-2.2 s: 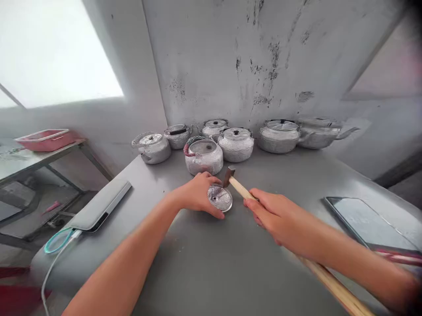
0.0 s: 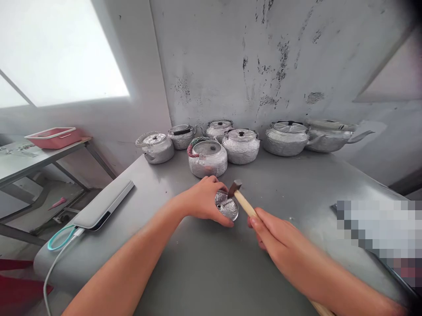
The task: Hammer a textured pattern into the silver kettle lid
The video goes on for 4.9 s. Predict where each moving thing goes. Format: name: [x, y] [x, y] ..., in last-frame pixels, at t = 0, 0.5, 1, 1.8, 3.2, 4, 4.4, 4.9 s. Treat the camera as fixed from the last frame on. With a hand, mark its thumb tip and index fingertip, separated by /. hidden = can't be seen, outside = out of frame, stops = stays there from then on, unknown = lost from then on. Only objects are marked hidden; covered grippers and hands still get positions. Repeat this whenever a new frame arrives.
wooden-handled hammer: [274, 244] [274, 246] [284, 238] [268, 242] stops
left hand: [234, 229]/[230, 197] [234, 229]/[230, 197] [234, 231]/[230, 196] [233, 231]/[228, 201] [233, 230]/[224, 204] [233, 231]/[229, 200] [230, 228]/[227, 202] [233, 230]/[228, 203]
right hand: [253, 217]/[266, 241] [251, 216]/[266, 239] [266, 205]/[261, 226] [253, 222]/[259, 246] [251, 222]/[247, 243] [255, 222]/[249, 239] [254, 222]/[248, 241] [253, 224]/[251, 243]

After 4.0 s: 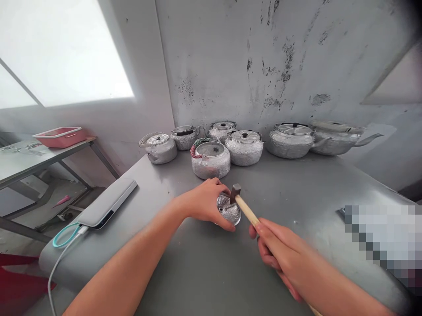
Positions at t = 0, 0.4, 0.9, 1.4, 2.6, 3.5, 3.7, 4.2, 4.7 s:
right hand: [258, 225]/[252, 242] [257, 225]/[251, 244] [256, 227]/[254, 246] [256, 226]/[254, 249] [253, 231]/[263, 259] [257, 226]/[271, 254] [256, 227]/[268, 254] [256, 232]/[264, 256] [262, 225]/[272, 254]

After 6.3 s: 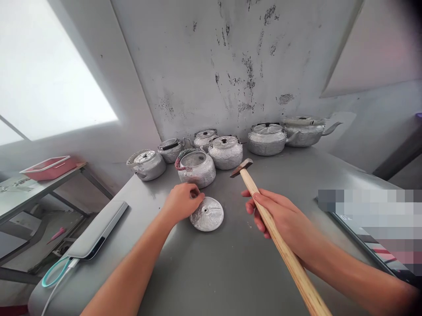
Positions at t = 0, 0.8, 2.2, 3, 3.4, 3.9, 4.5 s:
silver kettle lid: [206, 214] [232, 268] [222, 285] [188, 256] [188, 256] [188, 256] [219, 236]
wooden-handled hammer: [276, 234] [355, 309] [300, 312] [321, 231] [302, 224] [300, 238] [303, 264]
gray power bank: [98, 230] [98, 230] [98, 230] [97, 229] [94, 239] [91, 247] [91, 247]
left hand: [204, 193]/[200, 201] [243, 299]/[228, 240] outside/[217, 258] [114, 224]/[96, 214] [104, 239]/[92, 223] [171, 286]/[164, 225] [227, 261]/[221, 230]
right hand: [252, 192]/[244, 198] [314, 298]/outside [302, 310]/[279, 309] [286, 215]/[270, 207] [276, 210]/[263, 204] [272, 222]/[263, 201] [259, 230]/[250, 226]

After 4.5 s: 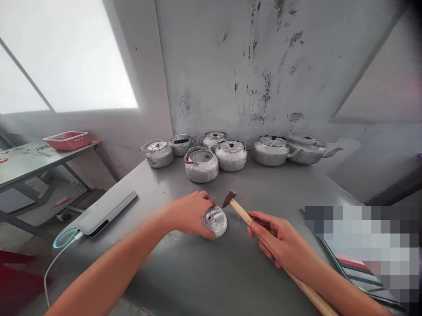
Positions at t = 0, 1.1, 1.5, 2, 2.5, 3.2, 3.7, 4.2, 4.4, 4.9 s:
wooden-handled hammer: [276, 251] [256, 241] [257, 239] [255, 238] [256, 238] [257, 238] [262, 238] [256, 245] [257, 244] [254, 241]
left hand: [217, 240]/[216, 217] [221, 231]/[217, 206] [221, 231]/[218, 207] [221, 231]/[218, 207] [221, 231]/[219, 206] [220, 231]/[220, 206] [222, 237]/[223, 205] [220, 237]/[225, 205] [223, 241]/[225, 206] [223, 240]/[225, 208]
right hand: [247, 221]/[240, 218] [244, 225]/[253, 248] [243, 223]/[251, 246] [244, 221]/[251, 244] [245, 219]/[247, 236] [246, 219]/[243, 231] [251, 216]/[251, 233] [245, 224]/[240, 234] [245, 223]/[240, 235] [243, 222]/[247, 246]

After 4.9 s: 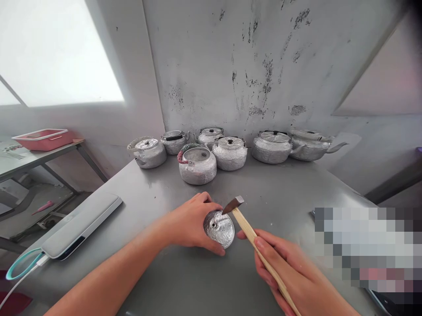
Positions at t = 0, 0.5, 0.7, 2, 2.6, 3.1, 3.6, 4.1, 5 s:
silver kettle lid: [219, 229] [218, 230] [216, 219] [210, 196] [209, 203] [209, 209] [215, 216] stops
wooden-handled hammer: [265, 259] [275, 247] [281, 244] [271, 246] [265, 245] [261, 246] [260, 247] [260, 246] [261, 244]
left hand: [226, 258]/[226, 214] [222, 257]/[228, 211] [220, 245]/[226, 200] [222, 180]/[207, 191] [222, 181]/[205, 194] [217, 186]/[209, 200] [218, 239]/[220, 203] [219, 240]/[219, 203] [213, 238]/[220, 204]
right hand: [250, 234]/[255, 264] [264, 225]/[253, 238] [266, 221]/[257, 230] [251, 217]/[247, 236] [251, 218]/[241, 226] [247, 223]/[243, 235] [245, 226]/[248, 249] [246, 225]/[246, 244] [249, 223]/[245, 239]

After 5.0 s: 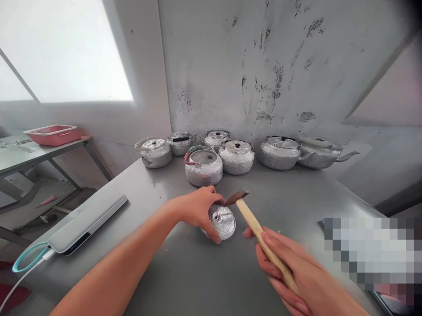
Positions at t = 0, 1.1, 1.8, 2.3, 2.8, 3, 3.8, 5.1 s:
silver kettle lid: [220, 222] [220, 223] [220, 224] [220, 224] [220, 225] [221, 224] [220, 206] [217, 211]
left hand: [219, 243]/[226, 208] [216, 244]/[225, 210] [216, 244]/[226, 211] [216, 245]/[227, 209] [217, 246]/[225, 210] [219, 246]/[226, 207] [231, 194]/[235, 195] [224, 183]/[213, 201]
right hand: [258, 230]/[253, 245] [253, 233]/[253, 256] [250, 237]/[254, 262] [257, 233]/[251, 249] [259, 231]/[249, 249] [270, 227]/[255, 241] [267, 227]/[252, 242] [257, 226]/[246, 236]

